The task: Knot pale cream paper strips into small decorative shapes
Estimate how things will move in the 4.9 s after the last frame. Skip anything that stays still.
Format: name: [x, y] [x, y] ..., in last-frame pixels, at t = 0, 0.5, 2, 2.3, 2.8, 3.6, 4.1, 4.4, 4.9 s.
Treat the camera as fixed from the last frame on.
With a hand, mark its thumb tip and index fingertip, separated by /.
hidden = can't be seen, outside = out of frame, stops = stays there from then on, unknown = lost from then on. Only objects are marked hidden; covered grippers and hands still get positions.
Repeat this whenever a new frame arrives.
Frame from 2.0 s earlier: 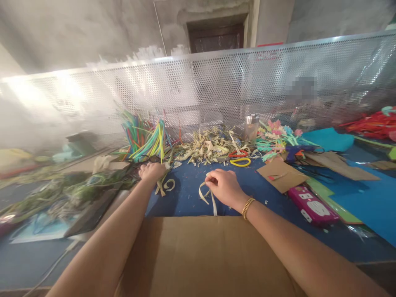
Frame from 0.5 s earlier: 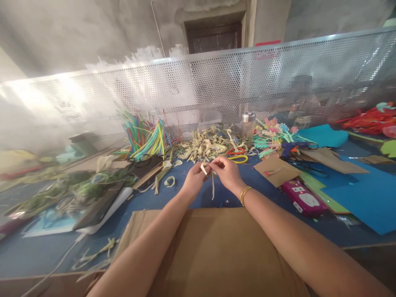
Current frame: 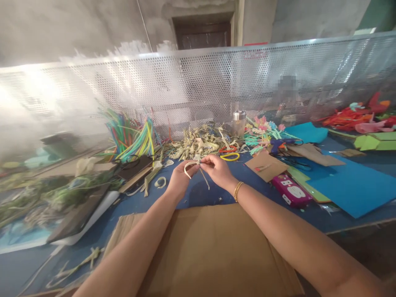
left hand: [201, 166]/[199, 165] [203, 166]/[200, 165] [199, 166]/[200, 166] [200, 166]/[201, 167] [201, 170]/[201, 165] [199, 167]/[197, 169] [204, 172]/[203, 168] [201, 168]/[201, 172] [201, 170]/[200, 174]
right hand: [202, 165]/[201, 164] [202, 165]/[203, 166] [202, 165]/[202, 168] [202, 166]/[204, 170] [201, 167]/[204, 171] [201, 165]/[203, 168] stops

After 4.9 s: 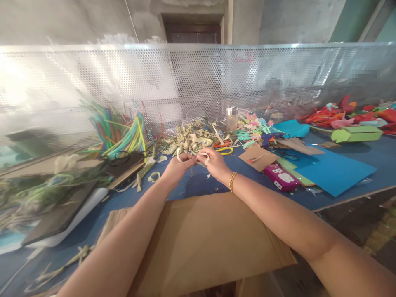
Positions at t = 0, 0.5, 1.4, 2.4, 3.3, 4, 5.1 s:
left hand: [198, 160]/[197, 164] [199, 160]/[194, 158] [198, 159]/[194, 156] [196, 161]/[193, 160] [197, 159]/[193, 164] [197, 161]/[192, 164] [198, 159]/[193, 159]

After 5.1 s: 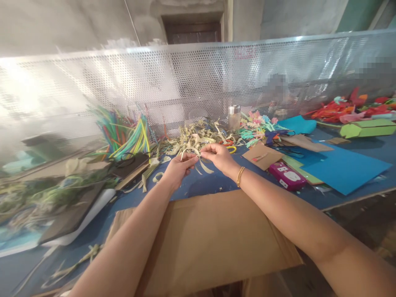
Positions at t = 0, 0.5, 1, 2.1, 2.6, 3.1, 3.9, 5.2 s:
pale cream paper strip: [198, 157] [197, 156] [199, 158] [200, 159] [198, 164] [197, 163] [200, 166] [200, 165]
right hand: [201, 154]/[202, 153] [200, 156]/[200, 154] [202, 154]/[202, 153] [203, 158]/[204, 160] [200, 158]/[203, 161] [199, 160]/[202, 163] [200, 157]/[201, 159] [199, 153]/[200, 155]

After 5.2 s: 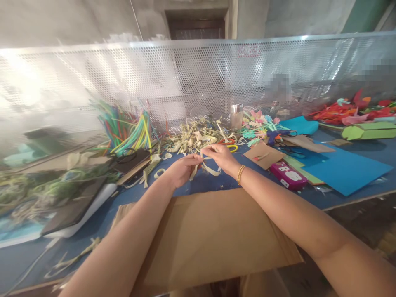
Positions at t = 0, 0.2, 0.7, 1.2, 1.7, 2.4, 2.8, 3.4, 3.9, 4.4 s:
pale cream paper strip: [202, 163] [196, 156] [196, 155] [200, 156] [200, 158] [198, 154] [198, 153] [196, 154] [196, 152] [199, 152]
left hand: [203, 160]/[200, 160] [198, 154]/[193, 155] [198, 153]/[195, 154] [202, 156]/[199, 157] [201, 158]/[198, 156] [200, 154]/[196, 156] [199, 153]/[199, 154] [199, 153]/[199, 155] [196, 152]/[196, 152] [202, 153]/[200, 153]
right hand: [201, 151]/[202, 152] [203, 149]/[206, 144] [203, 154]/[205, 156] [205, 155]/[203, 155] [201, 157]/[202, 156] [202, 154]/[202, 155] [202, 153]/[202, 154] [202, 152]/[206, 154] [204, 151]/[204, 148] [203, 152]/[204, 153]

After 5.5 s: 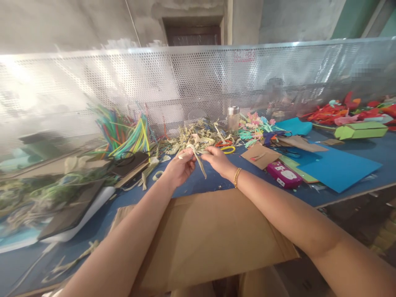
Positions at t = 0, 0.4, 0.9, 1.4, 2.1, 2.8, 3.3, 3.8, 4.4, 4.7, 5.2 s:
pale cream paper strip: [194, 153] [192, 154] [193, 155] [191, 152] [198, 156] [198, 157] [200, 160] [197, 160] [200, 157] stops
left hand: [195, 152]/[191, 152] [194, 151]/[190, 153] [198, 155]/[194, 153] [195, 152]/[193, 155] [198, 155]/[197, 153] [197, 156]/[196, 157] [200, 159]/[199, 157] [197, 156]/[194, 157] [198, 158]/[197, 159] [197, 160]/[198, 162] [199, 158]/[197, 157]
right hand: [201, 156]/[203, 158] [203, 152]/[206, 147] [198, 158]/[201, 160] [199, 154]/[196, 154] [200, 154]/[202, 156] [200, 155]/[199, 157] [200, 156]/[202, 158] [199, 159]/[199, 156] stops

